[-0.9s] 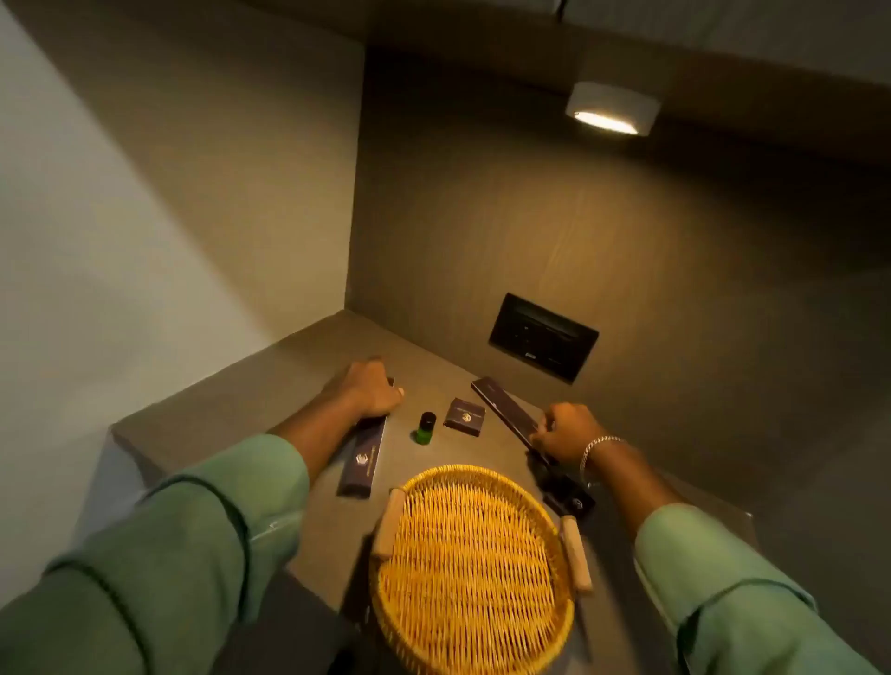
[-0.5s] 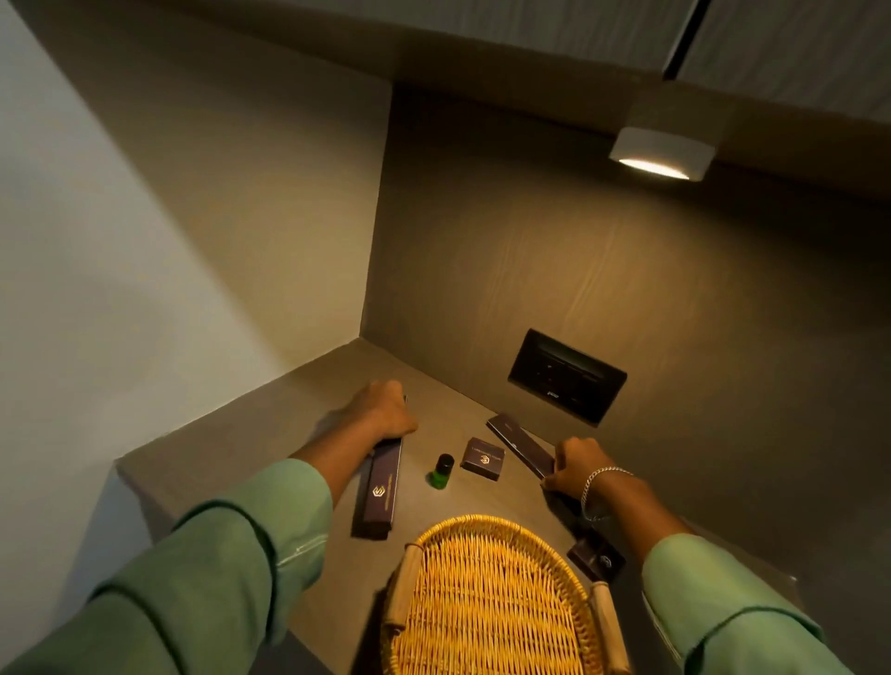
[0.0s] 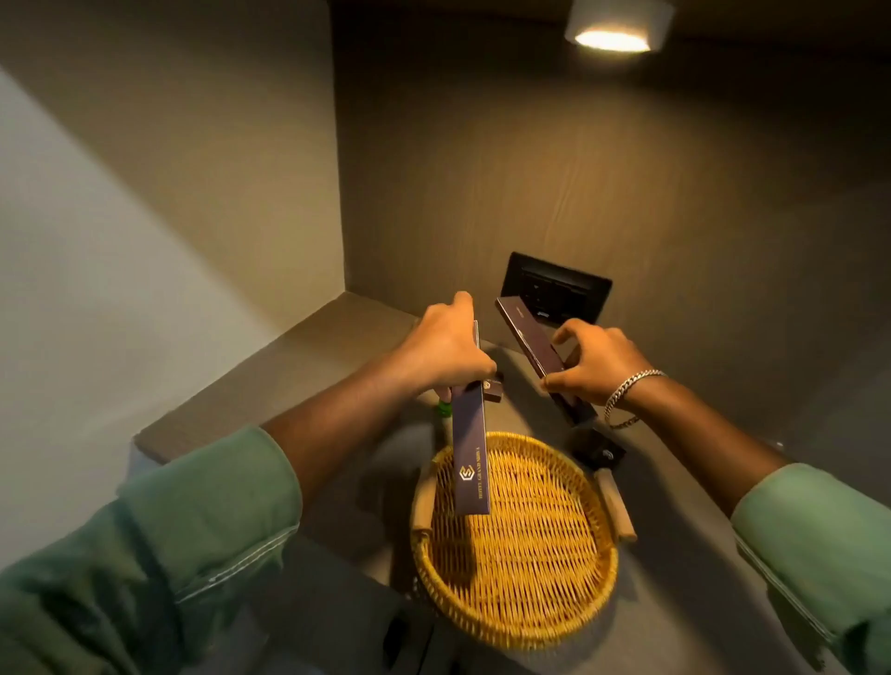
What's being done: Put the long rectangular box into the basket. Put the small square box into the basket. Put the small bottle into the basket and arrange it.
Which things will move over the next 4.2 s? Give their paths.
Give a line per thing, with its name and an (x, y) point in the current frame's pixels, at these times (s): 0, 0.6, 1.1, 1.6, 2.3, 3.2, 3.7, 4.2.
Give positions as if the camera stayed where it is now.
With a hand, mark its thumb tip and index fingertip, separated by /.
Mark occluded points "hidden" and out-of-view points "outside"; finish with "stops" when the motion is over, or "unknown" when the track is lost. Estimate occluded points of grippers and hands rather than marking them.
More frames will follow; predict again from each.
long rectangular brown box: (469, 425) (458, 499) (454, 490) stops
long rectangular brown box: (543, 358) (563, 486) (575, 493) (571, 484) (571, 502) stops
small square brown box: (491, 387) (491, 387) (491, 387) (500, 423) (519, 499) (511, 511) (507, 502) (507, 502)
small square brown box: (600, 450) (600, 450) (600, 450) (600, 450) (598, 452) (624, 442) (517, 582) (523, 581)
left hand: (488, 374)/(475, 329) (483, 444)/(466, 407) (505, 364)/(489, 324) (494, 407)/(505, 380) (506, 510)/(552, 493) (505, 525)/(538, 494) (522, 370)/(532, 355) (437, 422)/(464, 403)
right hand: (540, 389)/(553, 347) (547, 499)/(554, 486) (544, 500)/(558, 488) (549, 511)/(559, 499) (602, 455)/(608, 410) (609, 487)/(618, 430) (535, 606)/(520, 566) (554, 560)/(541, 527)

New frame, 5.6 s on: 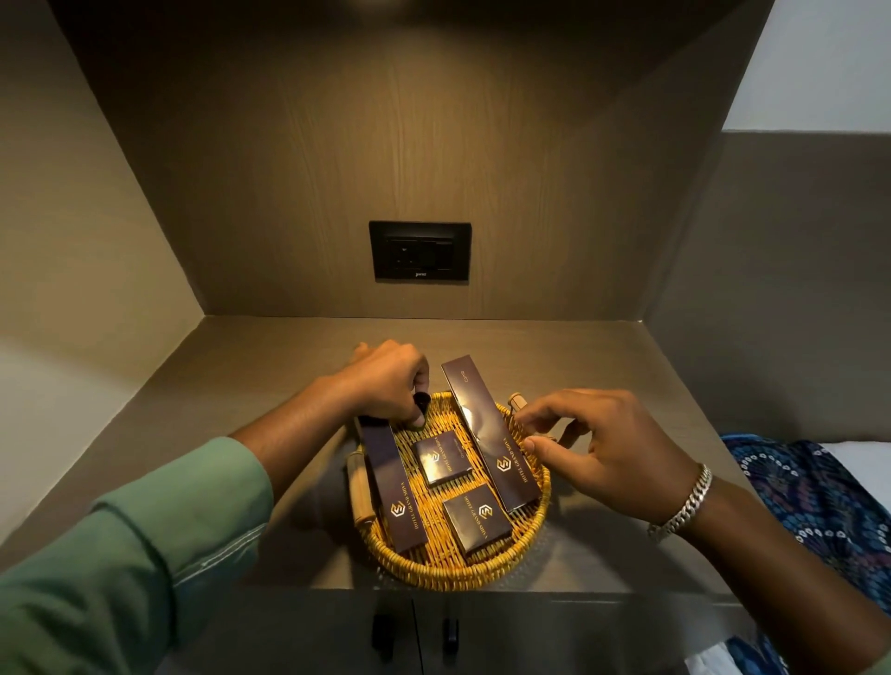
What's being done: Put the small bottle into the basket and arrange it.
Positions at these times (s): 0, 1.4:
small green bottle with black cap: (419, 408) (390, 370)
round yellow wicker basket: (451, 491) (400, 434)
left hand: (429, 420)/(424, 397) (316, 403)/(324, 404)
right hand: (530, 445)/(517, 422) (476, 393)/(481, 407)

